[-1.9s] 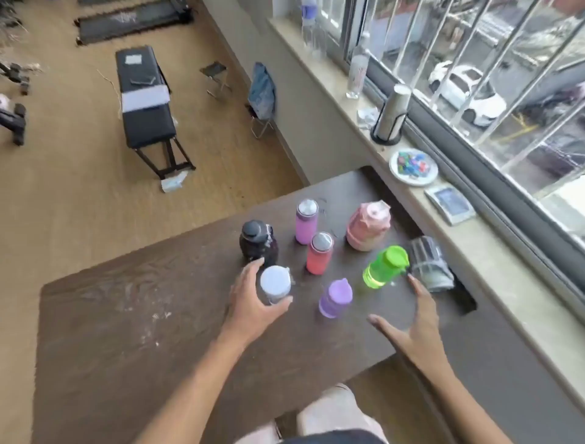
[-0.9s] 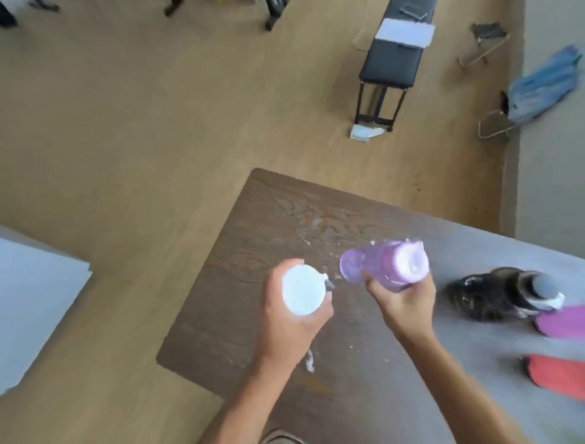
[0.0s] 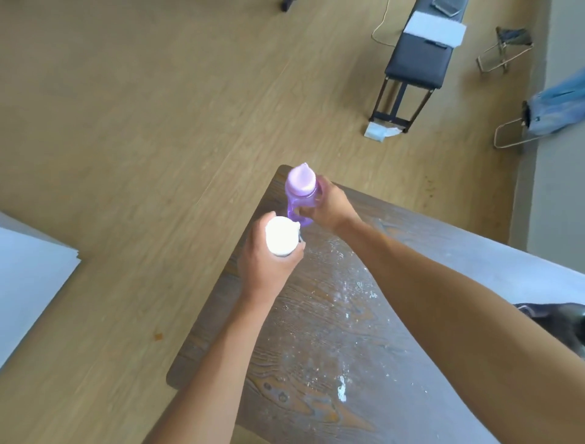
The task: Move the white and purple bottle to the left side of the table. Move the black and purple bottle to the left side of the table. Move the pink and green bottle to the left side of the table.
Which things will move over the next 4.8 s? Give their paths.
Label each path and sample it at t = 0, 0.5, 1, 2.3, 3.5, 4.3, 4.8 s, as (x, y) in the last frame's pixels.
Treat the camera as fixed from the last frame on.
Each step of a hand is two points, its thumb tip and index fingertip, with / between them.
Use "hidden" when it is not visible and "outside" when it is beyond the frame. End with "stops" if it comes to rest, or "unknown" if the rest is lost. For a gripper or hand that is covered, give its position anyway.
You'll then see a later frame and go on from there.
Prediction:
large black bottle: (558, 325) (558, 325) (561, 322) (222, 362) hidden (225, 361) (225, 361)
purple flask with steel lid: outside outside outside (252, 293) hidden (258, 289) (258, 289)
pink flask with steel lid: outside outside outside outside outside (457, 317) (341, 264)
green bottle: outside outside outside outside outside (574, 313) (360, 208)
left hand: (302, 246)/(270, 216) (570, 369)/(541, 323) outside (246, 357)/(200, 353) outside (504, 334)/(494, 302) (366, 271)/(356, 244)
right hand: (297, 212)/(309, 182) outside outside (253, 305)/(227, 275) outside (567, 337)/outside (356, 218)/(364, 188)

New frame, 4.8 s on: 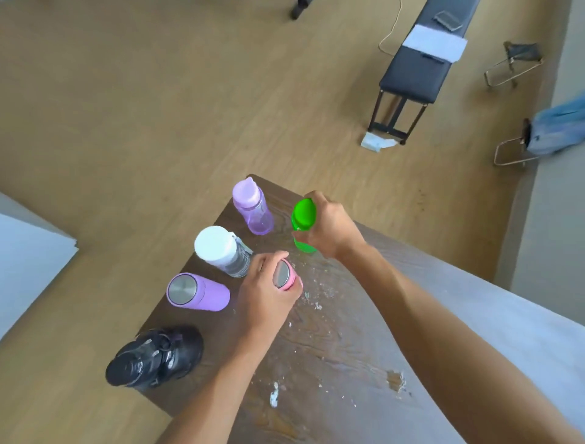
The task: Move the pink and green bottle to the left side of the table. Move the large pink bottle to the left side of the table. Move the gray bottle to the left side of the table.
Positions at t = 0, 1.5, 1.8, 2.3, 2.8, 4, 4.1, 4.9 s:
large pink bottle with handle: outside outside outside outside (321, 349) (256, 329) stops
left hand: (293, 285)/(286, 258) outside outside outside (341, 379)/(299, 327) (448, 420)/(434, 386) outside/(522, 434) outside
right hand: (294, 233)/(307, 204) outside outside outside (342, 388)/(336, 331) (445, 398)/(446, 374) outside/(554, 432) outside

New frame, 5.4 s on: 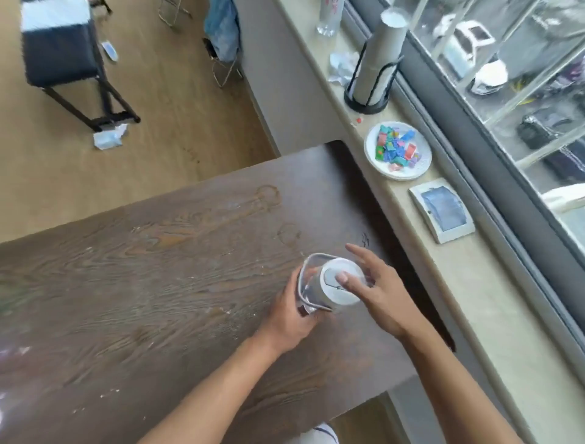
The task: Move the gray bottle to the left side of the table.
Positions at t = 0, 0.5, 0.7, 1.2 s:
gray bottle with handle: (331, 284) outside outside outside
left hand: (335, 310)/(313, 260) outside outside outside
right hand: (335, 278)/(341, 248) outside outside outside

